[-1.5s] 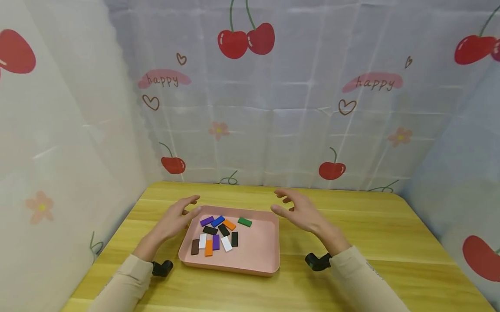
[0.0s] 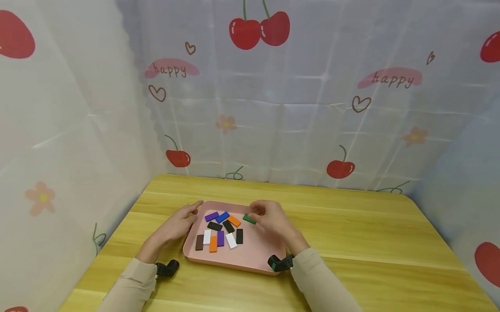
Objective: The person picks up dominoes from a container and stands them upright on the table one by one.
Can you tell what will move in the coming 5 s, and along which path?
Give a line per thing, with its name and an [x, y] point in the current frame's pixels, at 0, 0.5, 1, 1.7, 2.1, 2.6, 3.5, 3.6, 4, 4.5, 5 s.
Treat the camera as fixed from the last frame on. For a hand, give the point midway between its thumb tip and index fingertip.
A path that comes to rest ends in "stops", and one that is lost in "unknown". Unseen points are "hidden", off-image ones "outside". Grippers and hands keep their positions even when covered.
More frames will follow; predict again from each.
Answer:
green domino: [249, 219] [247, 221] [248, 223] [249, 223] [249, 220] [255, 215] [290, 207] [294, 206] [300, 212] [301, 217] [301, 217]
right hand: [250, 213] [247, 219] [247, 225] [246, 226] [248, 222] [255, 216] [290, 205] [294, 205] [300, 210] [302, 214] [302, 215]

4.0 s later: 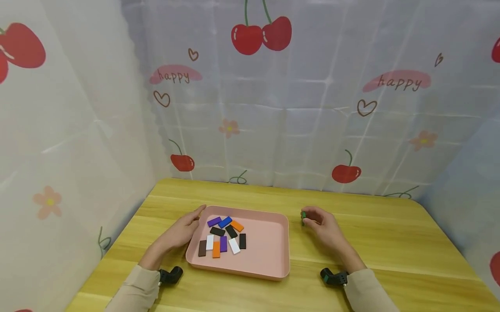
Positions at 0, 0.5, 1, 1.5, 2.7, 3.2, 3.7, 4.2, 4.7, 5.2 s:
right hand: [304, 215] [306, 219] [306, 220] [306, 221] [313, 213] [308, 211] [295, 208] [276, 209] [256, 209] [246, 217]

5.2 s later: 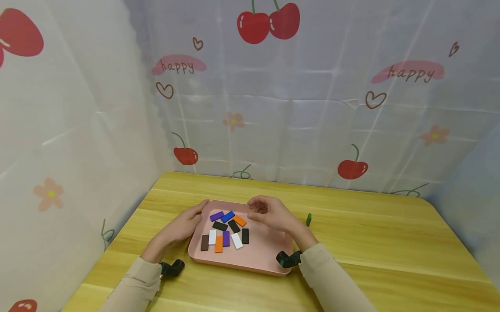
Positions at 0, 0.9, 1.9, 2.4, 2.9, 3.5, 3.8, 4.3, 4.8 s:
black domino: [245, 237] [245, 237] [248, 235] [247, 234] [248, 227] [262, 220] [276, 219] [292, 223] [309, 228]
right hand: [249, 212] [245, 234] [246, 241] [245, 239] [248, 231] [261, 224] [273, 221] [291, 224] [308, 229]

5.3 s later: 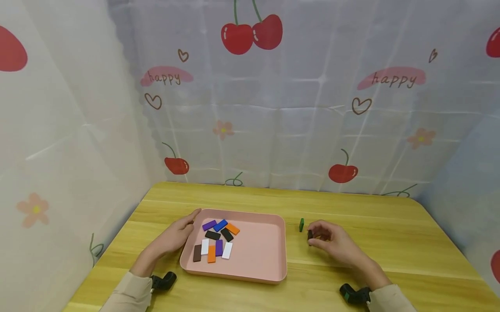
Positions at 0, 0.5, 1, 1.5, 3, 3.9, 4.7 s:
black domino: [310, 236] [311, 225] stops
right hand: [310, 236] [311, 226] [309, 223] [309, 224] [314, 220] [293, 220] [258, 209]

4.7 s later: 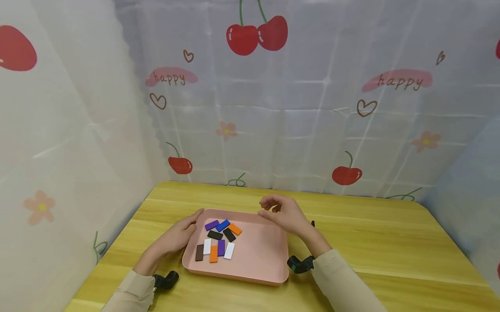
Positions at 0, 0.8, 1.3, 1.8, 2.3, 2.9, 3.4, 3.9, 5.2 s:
orange domino: [235, 229] [235, 229] [235, 229] [233, 227] [233, 230] [236, 231] [235, 232] [235, 228] [248, 228]
right hand: [261, 210] [238, 220] [235, 224] [235, 229] [237, 231] [236, 232] [234, 234] [235, 229] [249, 233]

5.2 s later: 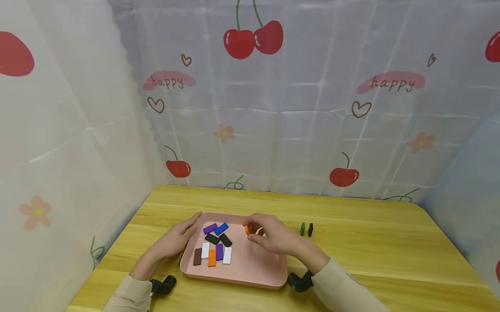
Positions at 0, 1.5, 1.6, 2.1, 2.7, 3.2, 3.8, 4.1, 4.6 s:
orange domino: [247, 230] [297, 239] [300, 240] [315, 244] [320, 234] [319, 229] stops
right hand: [247, 234] [295, 241] [298, 242] [313, 244] [319, 234] [319, 229] stops

